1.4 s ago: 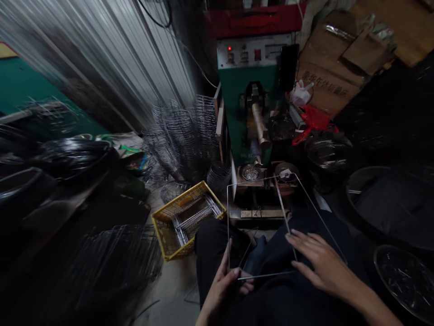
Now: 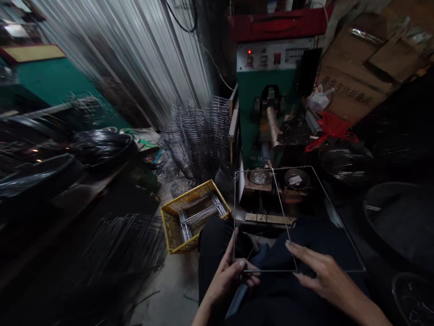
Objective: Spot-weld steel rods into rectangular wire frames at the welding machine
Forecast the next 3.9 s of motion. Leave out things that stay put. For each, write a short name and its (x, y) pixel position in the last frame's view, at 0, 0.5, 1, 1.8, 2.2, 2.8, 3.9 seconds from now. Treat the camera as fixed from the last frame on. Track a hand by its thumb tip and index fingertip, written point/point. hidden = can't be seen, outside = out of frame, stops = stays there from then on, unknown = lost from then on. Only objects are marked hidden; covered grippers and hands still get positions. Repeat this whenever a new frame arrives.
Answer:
rectangular wire frame: (290, 219) (288, 217) (289, 217) (288, 216) (286, 215) (272, 148) (269, 139)
straight steel rod: (283, 216) (283, 214) (283, 213) (282, 213) (281, 212) (268, 144) (266, 136)
left hand: (243, 261)/(234, 234) (243, 258)/(234, 232) (244, 259)/(234, 232) (245, 258)/(235, 232) (247, 251)/(236, 227) (244, 176)/(238, 167) (243, 171)/(235, 163)
right hand: (300, 271)/(286, 246) (300, 269)/(286, 245) (299, 269)/(286, 242) (298, 267)/(285, 243) (296, 258)/(285, 238) (277, 168)/(276, 170) (272, 157)/(275, 159)

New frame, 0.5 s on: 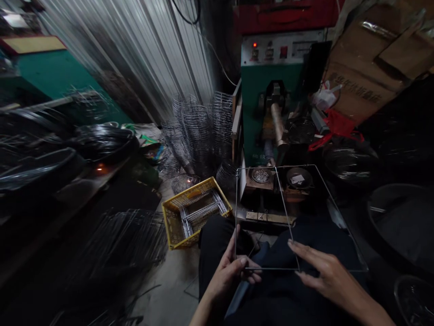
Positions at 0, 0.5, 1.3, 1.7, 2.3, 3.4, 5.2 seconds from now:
rectangular wire frame: (292, 217) (292, 218) (291, 217) (289, 215) (277, 146) (275, 136) outside
straight steel rod: (286, 214) (286, 213) (285, 213) (284, 212) (274, 142) (271, 133) outside
left hand: (245, 258)/(236, 231) (246, 259)/(236, 231) (246, 257)/(236, 231) (248, 250)/(238, 225) (247, 175)/(241, 164) (245, 169)/(237, 160) (293, 189)/(284, 191)
right hand: (303, 271)/(289, 245) (302, 271)/(289, 243) (301, 268)/(288, 244) (299, 259)/(288, 238) (281, 167)/(280, 169) (276, 155)/(279, 158) (404, 286)/(406, 283)

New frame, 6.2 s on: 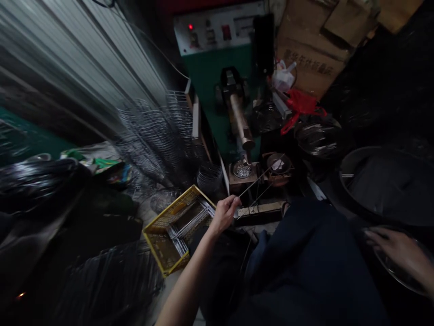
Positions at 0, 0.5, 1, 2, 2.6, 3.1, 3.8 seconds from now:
bent steel wire piece: (256, 184) (249, 182) (248, 175) (244, 172) (242, 174) (241, 173) (246, 166)
left hand: (239, 199)/(241, 207) (233, 202)/(236, 209) (233, 199)/(235, 206) (232, 195)/(235, 202) (231, 193)/(233, 202) (231, 191)/(234, 200) (234, 184)/(237, 193)
right hand: (362, 228)/(362, 230) (254, 187)/(257, 192) (250, 178)/(254, 184) (249, 172)/(253, 177) (249, 171)/(253, 175) (248, 170)/(253, 174) (251, 165)/(256, 169)

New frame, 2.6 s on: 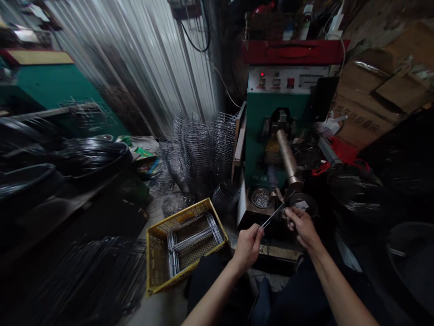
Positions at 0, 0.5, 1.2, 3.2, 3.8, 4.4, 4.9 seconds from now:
bent steel wire piece: (277, 211) (276, 210) (284, 204) hidden hidden hidden hidden
rectangular wire frame: hidden hidden hidden hidden hidden (248, 245) (316, 301)
left hand: (262, 230)/(262, 240) (263, 227)/(263, 238) (268, 220)/(268, 231) (181, 315)/outside (198, 301)/(196, 292) (254, 260)/(260, 255) (242, 306)/(242, 290)
right hand: (285, 211)/(287, 216) (285, 209)/(288, 215) (291, 205)/(292, 210) (286, 309)/(284, 306) (381, 287)/(370, 281) unknown

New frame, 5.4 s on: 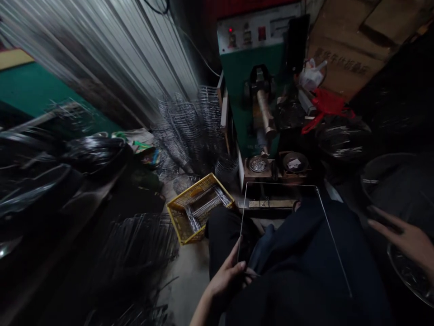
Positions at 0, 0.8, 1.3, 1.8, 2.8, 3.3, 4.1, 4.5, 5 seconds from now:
rectangular wire frame: (288, 235) (274, 213) (282, 204) (277, 198) (290, 197) (281, 201) (287, 202) (289, 199) (286, 197)
straight steel rod: hidden hidden (331, 187) (324, 199) (259, 198) (275, 193) (280, 199) (282, 196) (280, 195)
left hand: (245, 260)/(239, 240) (231, 193)/(236, 188) (275, 253)/(268, 237) (247, 242)/(243, 229) (259, 234)/(251, 219) (248, 237)/(241, 223) (246, 245)/(240, 226) (248, 241)/(240, 223) (248, 240)/(242, 220)
right hand: (372, 220)/(373, 210) (324, 191)/(327, 178) (329, 192)/(340, 186) (348, 212)/(354, 197) (280, 245)/(269, 232) (293, 237)/(281, 223) (298, 247)/(285, 230) (300, 244)/(287, 226) (297, 240)/(286, 223)

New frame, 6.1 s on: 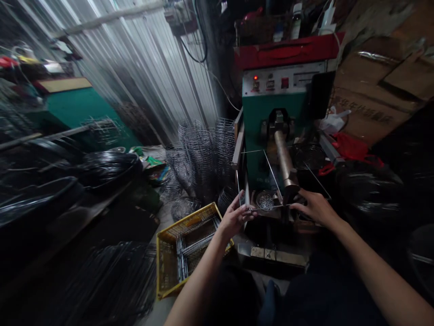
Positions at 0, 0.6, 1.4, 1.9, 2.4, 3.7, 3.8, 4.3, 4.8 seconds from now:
rectangular wire frame: (278, 178) (279, 183) (306, 297) hidden hidden hidden hidden hidden hidden
straight steel rod: (273, 177) (273, 179) outside hidden hidden hidden hidden hidden hidden
bent steel wire piece: hidden hidden hidden (335, 244) hidden (279, 218) (278, 216) (276, 214) (275, 213)
left hand: (246, 207)/(242, 192) (247, 209)/(241, 195) (223, 270)/(226, 262) (309, 266)/(293, 264) unknown
right hand: (292, 204)/(290, 189) (320, 187)/(316, 186) outside outside outside (282, 222)/(283, 228) (281, 221)/(283, 226) (282, 216)/(284, 220) (283, 213)/(285, 217)

